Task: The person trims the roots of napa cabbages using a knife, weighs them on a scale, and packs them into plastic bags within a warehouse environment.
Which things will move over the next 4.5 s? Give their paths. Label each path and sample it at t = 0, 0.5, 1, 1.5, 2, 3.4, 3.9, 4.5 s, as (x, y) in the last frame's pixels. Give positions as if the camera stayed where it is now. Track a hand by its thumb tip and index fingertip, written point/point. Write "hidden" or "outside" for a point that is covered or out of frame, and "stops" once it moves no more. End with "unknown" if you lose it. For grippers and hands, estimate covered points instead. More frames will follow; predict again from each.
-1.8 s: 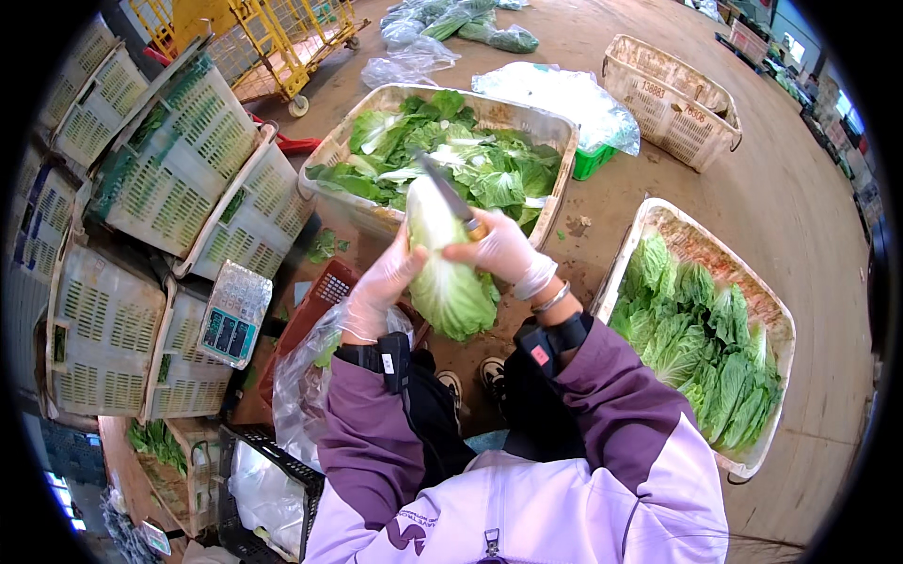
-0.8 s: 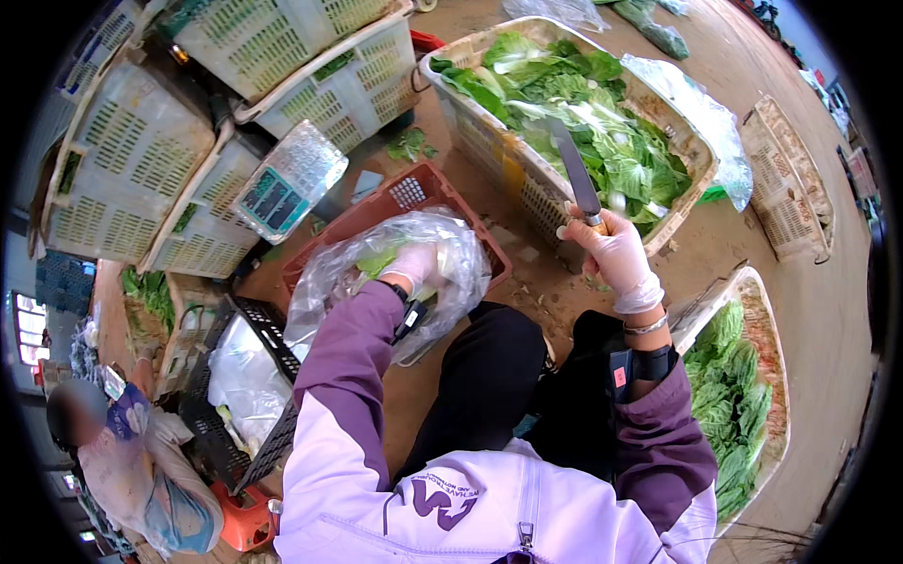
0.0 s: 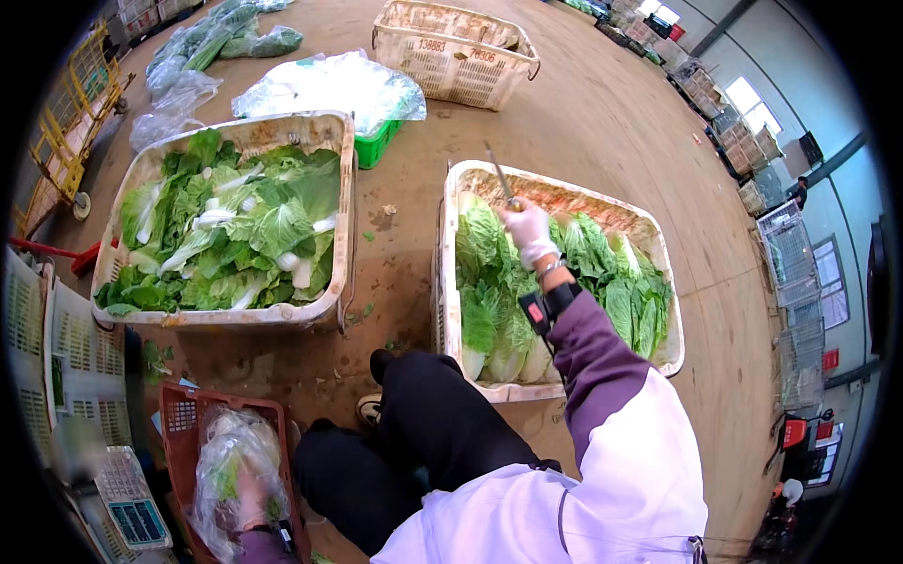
knife with wooden handle: (501, 179) (471, 188) (560, 209) (279, 150) (197, 202) (236, 258) (239, 258) (251, 239)
clear plastic bag: (237, 477) (237, 490) (237, 509) stops
napa cabbage: (243, 458) (250, 494) stops
napa cabbage: (480, 237) (466, 244) (500, 234) (281, 279) (241, 319) (228, 314) (234, 310) (242, 304)
left hand: (258, 470)/(245, 460) (240, 533)/(222, 522) (487, 245)/(455, 189) (272, 279)/(245, 236) (253, 310)/(217, 279) (258, 277)/(220, 255) (262, 278)/(221, 256) (266, 271)/(230, 256)
right hand: (499, 208)/(501, 207) (461, 217)/(481, 217) (514, 247)/(520, 191) (289, 216)/(293, 194) (233, 190)/(229, 175) (290, 241)/(272, 226) (289, 248)/(278, 231) (295, 238)/(302, 226)

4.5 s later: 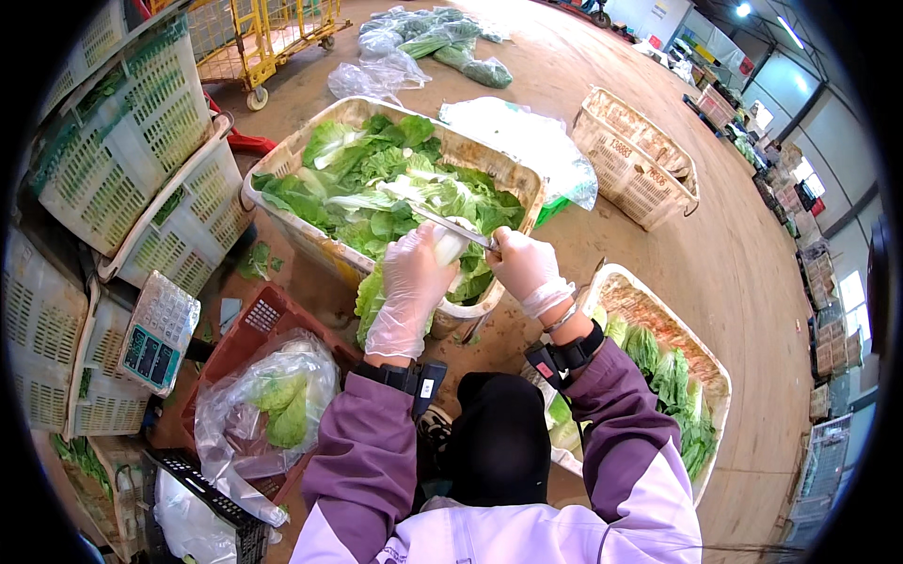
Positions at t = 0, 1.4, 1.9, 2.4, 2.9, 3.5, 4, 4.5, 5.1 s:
knife with wooden handle: (457, 230) (457, 263) (434, 289) (273, 359) (262, 315) (332, 294) (532, 315) (676, 339) (711, 360)
clear plastic bag: (264, 413) (264, 413) (267, 409) (260, 412) (266, 422) (289, 405) (276, 396) (267, 420) (267, 420)
napa cabbage: (420, 271) (265, 457) (241, 397) (250, 395) (260, 410) (266, 415) (253, 420) stops
napa cabbage: (642, 350) (642, 350) (642, 350) (642, 350) (642, 350) (642, 350) (642, 350) (661, 375) (667, 370)
left hand: (456, 260)/(435, 231) (235, 451)/(246, 433) (214, 414)/(221, 407) (232, 415)/(222, 417) (266, 472)/(262, 470) (262, 445)/(253, 444) (261, 380)/(263, 380) (258, 379)/(254, 373) (354, 391)/(351, 369)
right hand: (492, 251)/(502, 246) (454, 304)/(446, 297) (437, 328)/(433, 320) (272, 379)/(273, 318) (286, 340)/(288, 336) (350, 336)/(353, 312) (515, 361)/(506, 342) (672, 352)/(678, 353) (685, 376)/(688, 371)

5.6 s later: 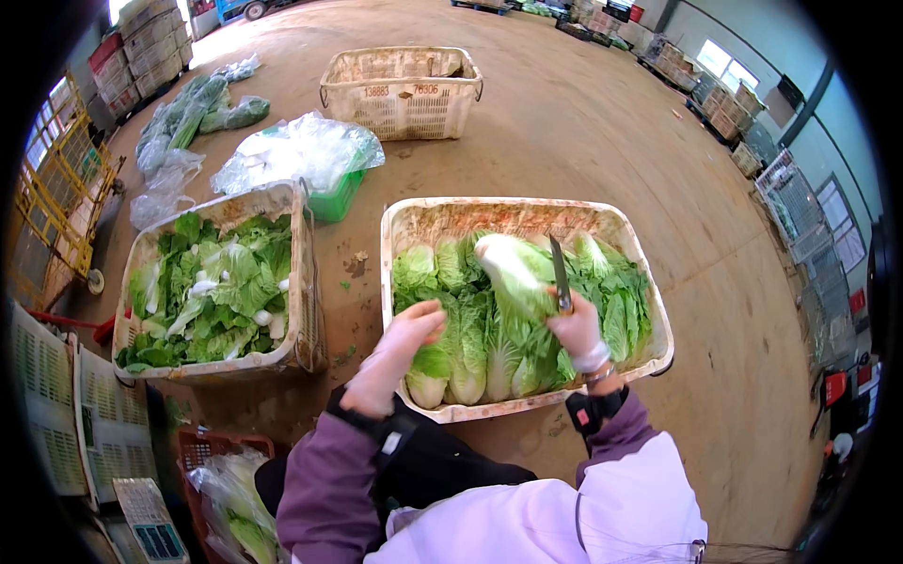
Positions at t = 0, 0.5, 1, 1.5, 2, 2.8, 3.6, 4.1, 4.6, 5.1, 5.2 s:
knife with wooden handle: (560, 276) (552, 322) (528, 261) (203, 219) (202, 268) (212, 258) (200, 287) (216, 310) (210, 263) (197, 330) (202, 304)
napa cabbage: (519, 276) (502, 315) (403, 270) (131, 357) (141, 350) (128, 313) (126, 327) (128, 365) (206, 395) (200, 422) (191, 406)
left hand: (442, 315)/(435, 305) (506, 334)/(483, 335) (403, 272)/(413, 263) (162, 353)/(166, 331) (181, 326)/(178, 327) (177, 339)/(179, 309) (180, 332)/(180, 312) (183, 357)/(172, 325) (173, 376)/(189, 359) (217, 396)/(237, 362) (217, 375)/(213, 356)
right hand: (547, 315)/(547, 289) (552, 357)/(544, 335) (504, 298)/(493, 261) (216, 224)/(223, 202) (204, 306)/(208, 306) (209, 316)/(215, 291) (212, 329)/(216, 304) (209, 310)/(205, 326) (232, 310)/(208, 301) (234, 365)/(214, 342) (231, 319)/(232, 306)

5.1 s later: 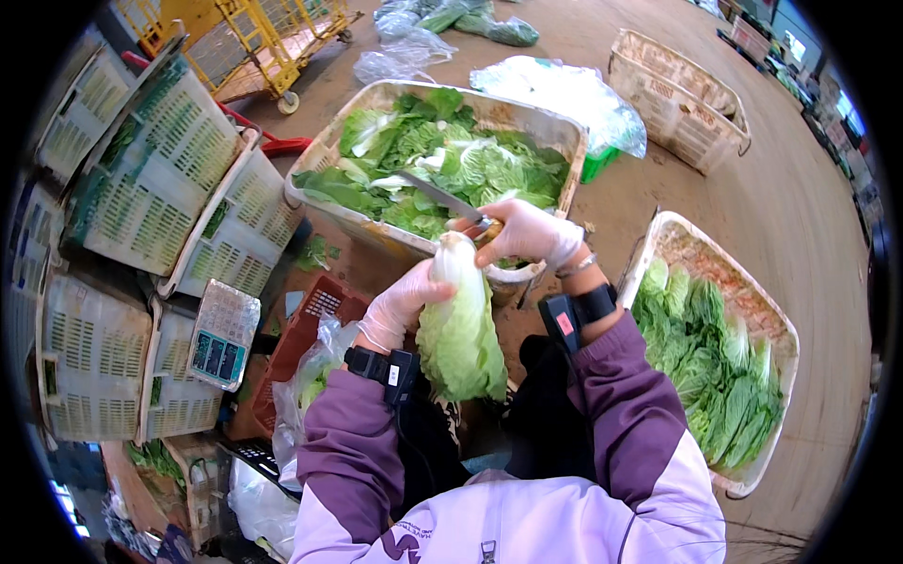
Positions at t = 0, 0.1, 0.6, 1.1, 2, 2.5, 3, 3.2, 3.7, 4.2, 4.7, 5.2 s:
knife with wooden handle: (451, 204) (466, 183) (428, 224) (505, 185) (531, 170) (440, 197) (377, 306) (346, 335) (350, 342) (337, 355) (328, 302) (352, 271)
clear plastic bag: (303, 395) (303, 395) (303, 395) (303, 395) (303, 395) (303, 395) (303, 395) (288, 432) (272, 435) (275, 424) (240, 443) (260, 453)
napa cabbage: (459, 317) (431, 284) (424, 280) (416, 271) (398, 242) (281, 428) (308, 431) (315, 430) (314, 432) (318, 421) (309, 434) (309, 434)
left hand: (451, 286)/(476, 261) (449, 261)/(444, 238) (453, 250)/(439, 228) (448, 252)/(425, 225) (404, 213)/(390, 189) (264, 386)/(288, 348) (311, 424)/(318, 414) (320, 427)/(326, 420) (334, 423)/(316, 408) (346, 411)/(336, 394) (306, 478)/(296, 472) (303, 494)/(300, 478)
right hand: (477, 264)/(461, 227) (493, 217)/(500, 205) (469, 231)/(473, 225) (517, 214)/(524, 215) (509, 189)/(523, 161) (454, 241)/(448, 214) (397, 332)/(382, 288) (374, 355)/(356, 310) (371, 362)/(360, 319) (355, 379)/(353, 337) (358, 331)/(359, 329) (374, 305)/(376, 303)

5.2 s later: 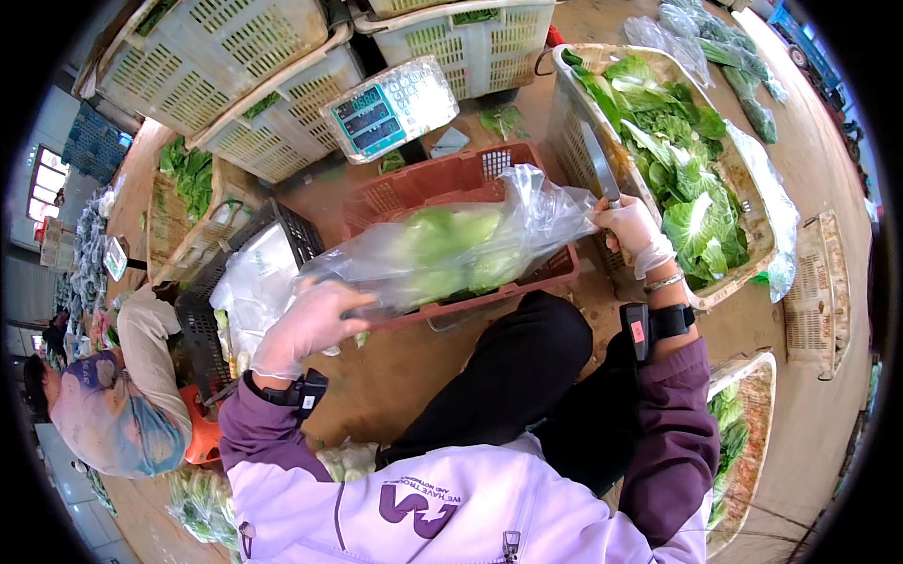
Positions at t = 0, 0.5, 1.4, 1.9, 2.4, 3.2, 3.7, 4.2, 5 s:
knife with wooden handle: (602, 172) (489, 188) (599, 205) (642, 202) (612, 216) (548, 198) (528, 185) (553, 193) (703, 364)
clear plastic bag: (449, 251) (438, 257) (471, 241) (483, 256) (493, 258) (472, 234) (444, 255) (444, 259) (449, 233)
napa cabbage: (444, 268) (449, 240) (466, 239) (444, 242) (458, 244) stops
left hand: (355, 316)/(363, 298) (433, 242)/(435, 229) (477, 233)/(471, 234) (506, 273)/(508, 261) (484, 243)/(475, 227) (467, 193)/(488, 166) (464, 162)/(465, 164) (437, 259)/(429, 257) (412, 247)/(408, 220)
right hand: (595, 213)/(595, 214) (512, 223)/(534, 169) (596, 257)/(596, 257) (617, 258)/(615, 261) (622, 249)/(623, 247) (550, 237)/(562, 203) (517, 219)/(517, 223) (536, 211)/(537, 224) (617, 239)/(616, 211)

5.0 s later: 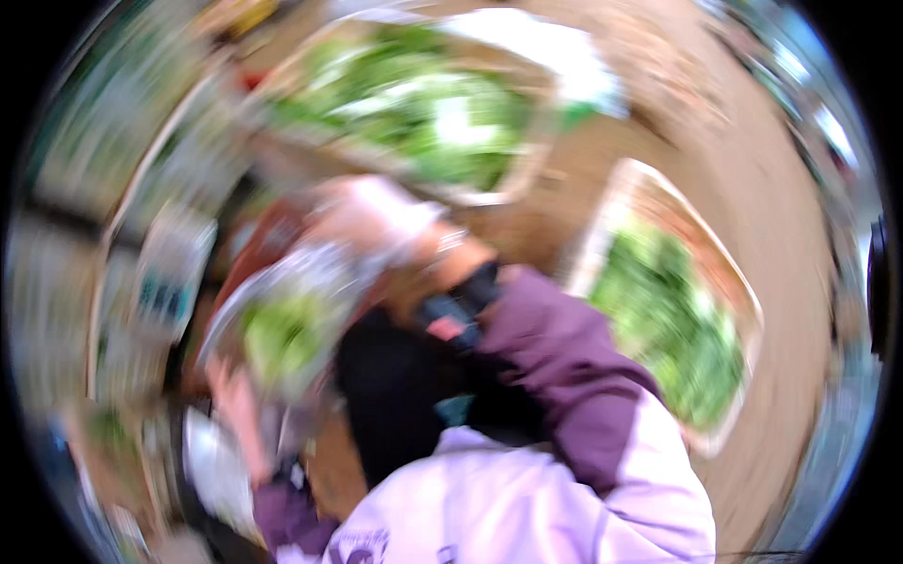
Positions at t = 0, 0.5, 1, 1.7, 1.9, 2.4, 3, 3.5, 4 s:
knife with wooden handle: (555, 233) (663, 243) (667, 236) (686, 254) (675, 248) (669, 259) (741, 269) (652, 168) (500, 121)
clear plastic bag: (282, 321) (286, 293) stops
napa cabbage: hidden (669, 256) (648, 255) (656, 265) (650, 263) (654, 247) (702, 214) (567, 172) (453, 235)
left hand: (250, 366)/(234, 348) (267, 322)/(274, 304) (527, 247)/(536, 238) (656, 256)/(647, 235) (651, 254)/(640, 233) (659, 217)/(648, 227) (693, 245)/(691, 188) (586, 237)/(579, 146) (459, 214)/(467, 185)
right hand: (334, 240)/(320, 217) (655, 241)/(656, 240) (656, 258)/(670, 261) (671, 260)/(673, 265) (670, 264)/(667, 268) (670, 270)/(675, 254) (710, 262)/(710, 250) (618, 192)/(605, 162) (486, 195)/(480, 156)

